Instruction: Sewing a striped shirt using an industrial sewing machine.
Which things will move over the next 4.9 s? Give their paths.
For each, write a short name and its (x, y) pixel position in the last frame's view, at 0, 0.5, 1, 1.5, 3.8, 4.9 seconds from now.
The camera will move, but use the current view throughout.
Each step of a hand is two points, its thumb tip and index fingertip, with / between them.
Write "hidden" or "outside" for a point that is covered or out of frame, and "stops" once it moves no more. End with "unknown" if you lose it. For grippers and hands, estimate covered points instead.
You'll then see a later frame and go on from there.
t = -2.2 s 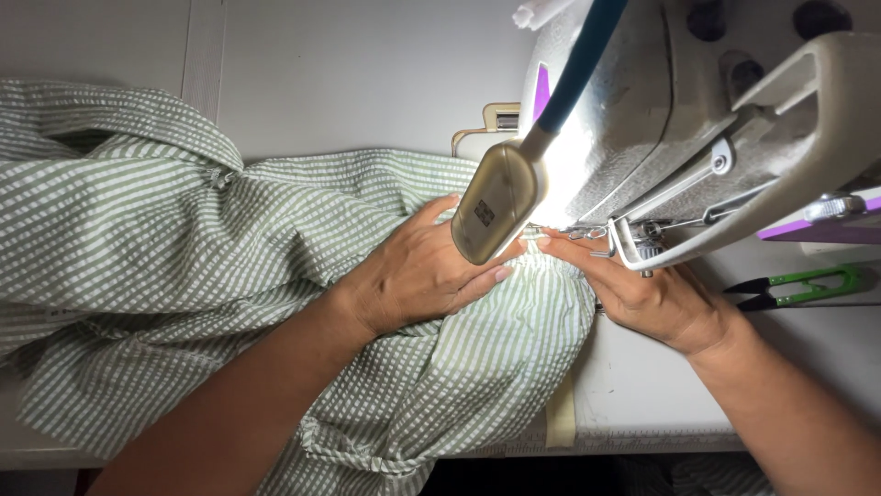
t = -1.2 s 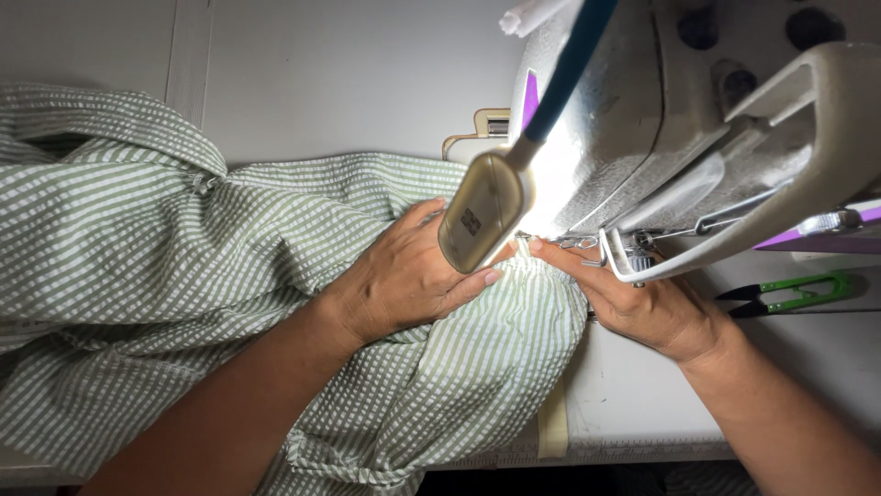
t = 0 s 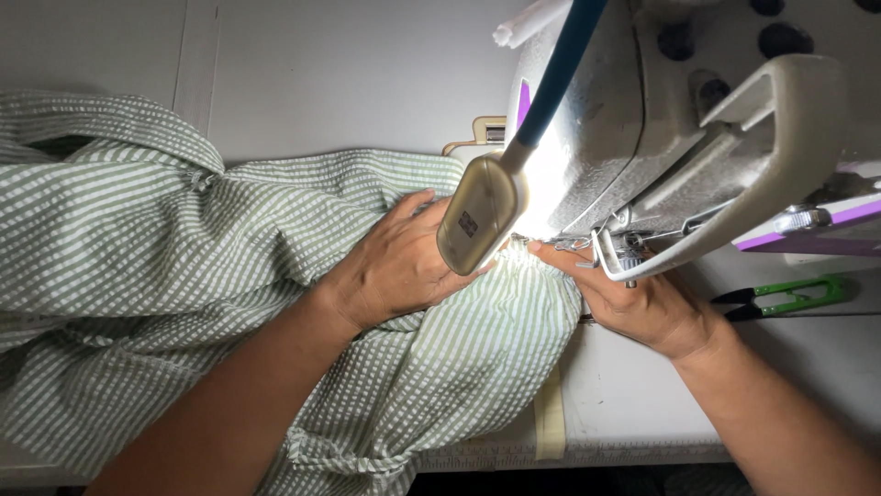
green and white striped shirt: (259, 273) (254, 279) (222, 309) (226, 343) (93, 265) (198, 306)
left hand: (487, 265)/(478, 245) (491, 271)/(489, 251) (471, 295)/(474, 277) outside/(276, 401) outside (133, 248)/(116, 248)
right hand: (577, 259)/(534, 249) (572, 265)/(529, 256) (551, 323)/(537, 291) (548, 393)/(552, 384) (347, 290)/(330, 244) (495, 354)/(479, 363)

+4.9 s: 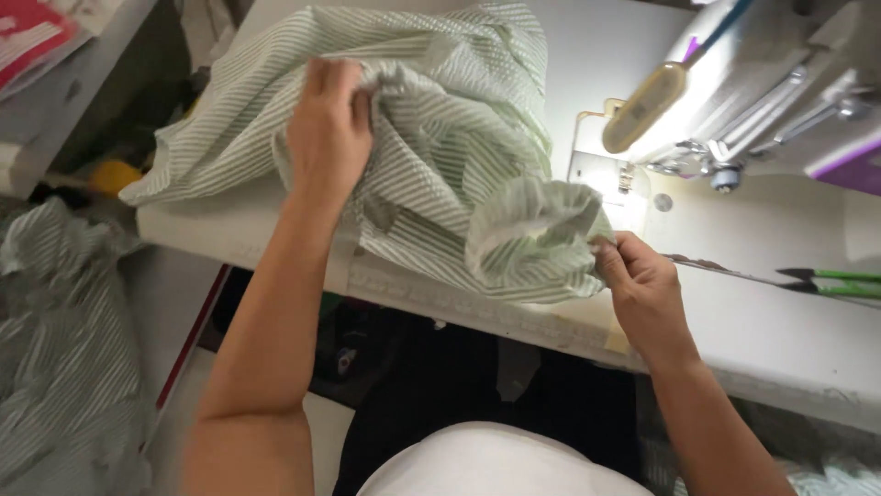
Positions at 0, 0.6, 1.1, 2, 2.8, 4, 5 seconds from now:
green and white striped shirt: (406, 152) (418, 145) (424, 154) (420, 158) (424, 156) (420, 155) (412, 197)
left hand: (370, 108)/(363, 104) (574, 242)/(584, 219) (557, 259)/(573, 243) (593, 280)/(597, 269) (586, 271)/(602, 257) (598, 277)/(599, 269) (558, 323)/(537, 308)
right hand: (601, 237)/(584, 246) (567, 268)/(595, 234) (645, 297)/(650, 266) (606, 284)/(622, 261) (606, 277)/(599, 269) (609, 262)/(608, 258) (613, 324)/(614, 327)

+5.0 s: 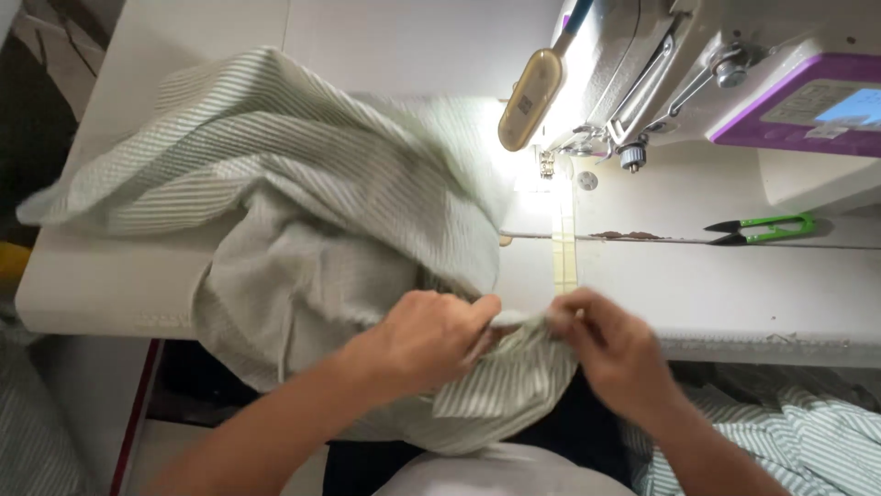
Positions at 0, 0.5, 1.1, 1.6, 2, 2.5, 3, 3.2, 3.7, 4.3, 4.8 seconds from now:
green and white striped shirt: (324, 234) (309, 202) (323, 182) (325, 186) (322, 198) (331, 187) (350, 167) stops
left hand: (502, 332)/(478, 321) (498, 192)/(488, 194) (535, 233)/(528, 207) (536, 232)/(522, 211) (535, 240)/(515, 224) (529, 231)/(528, 205) (534, 199)/(538, 175) (533, 199)/(532, 180) (529, 205)/(518, 197) stops
right hand: (552, 324)/(555, 325) (542, 208)/(542, 200) (542, 207)/(545, 194) (544, 245)/(539, 224) (556, 239)/(550, 215) (552, 229)/(548, 204) (558, 207)/(550, 184) (559, 209)/(550, 186) stops

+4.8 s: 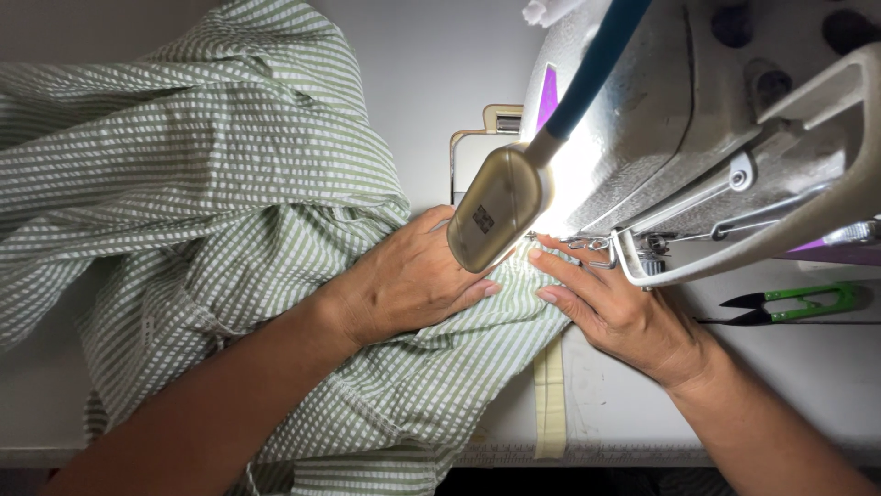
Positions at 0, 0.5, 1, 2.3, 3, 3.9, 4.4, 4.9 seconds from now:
green and white striped shirt: (241, 238) (231, 242) (232, 245) (230, 251) (226, 267) (153, 356) (86, 430) (9, 319)
left hand: (497, 283)/(490, 259) (495, 281)/(492, 257) (496, 284)/(510, 257) (501, 289)/(522, 247) (500, 290)/(521, 252) (155, 451)/(84, 429) outside/(307, 457) outside
right hand: (542, 292)/(525, 258) (538, 287)/(523, 256) (548, 283)/(532, 262) (560, 269)/(545, 253) (549, 273)/(535, 257) (446, 470)/(427, 464) outside (277, 393)/(274, 310)

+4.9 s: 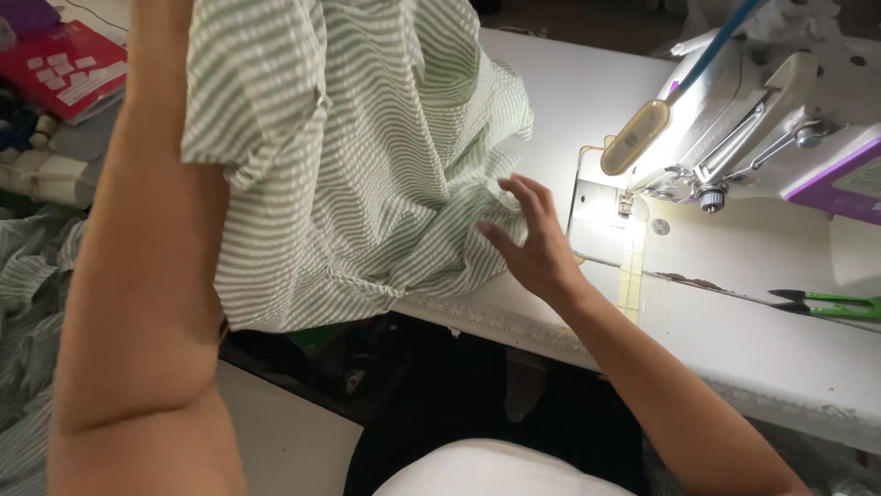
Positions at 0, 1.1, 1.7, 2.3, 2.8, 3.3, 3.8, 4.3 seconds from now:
green and white striped shirt: (365, 152) (425, 151) (386, 180) (414, 186) (418, 185) (426, 177) (420, 180) (410, 178)
left hand: (309, 78)/(307, 86) (337, 73)/(330, 104) (370, 237)/(351, 223) (478, 148)/(452, 173) (452, 246)/(447, 216) (456, 238)/(454, 243) (457, 239)/(460, 245) (447, 233)/(458, 236)
right hand: (477, 231)/(500, 179) (537, 164)/(547, 126) (486, 280)/(468, 250) (466, 228)/(456, 223) (499, 231)/(491, 216) (486, 241)/(488, 231) (489, 223)/(483, 230) (508, 212)/(520, 180)

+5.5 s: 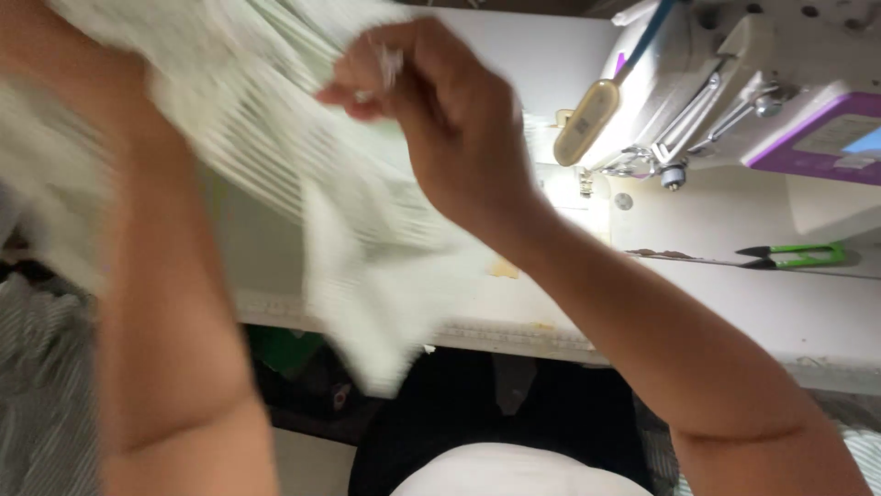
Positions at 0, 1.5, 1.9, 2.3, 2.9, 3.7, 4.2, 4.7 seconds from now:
green and white striped shirt: (303, 138) (360, 184) stops
left hand: (202, 72)/(168, 34) (571, 270)/(635, 229) (585, 237)/(586, 221) (590, 216)/(586, 215) (592, 216)/(583, 219) (582, 215)/(584, 221) (590, 214)/(585, 218) (586, 202)/(587, 198)
right hand: (378, 65)/(359, 76) (606, 261)/(603, 252) (604, 224)/(600, 216) (612, 214)/(612, 200) (603, 217)/(599, 207) (606, 234)/(586, 228) (607, 247)/(584, 226) (612, 231)/(619, 206)

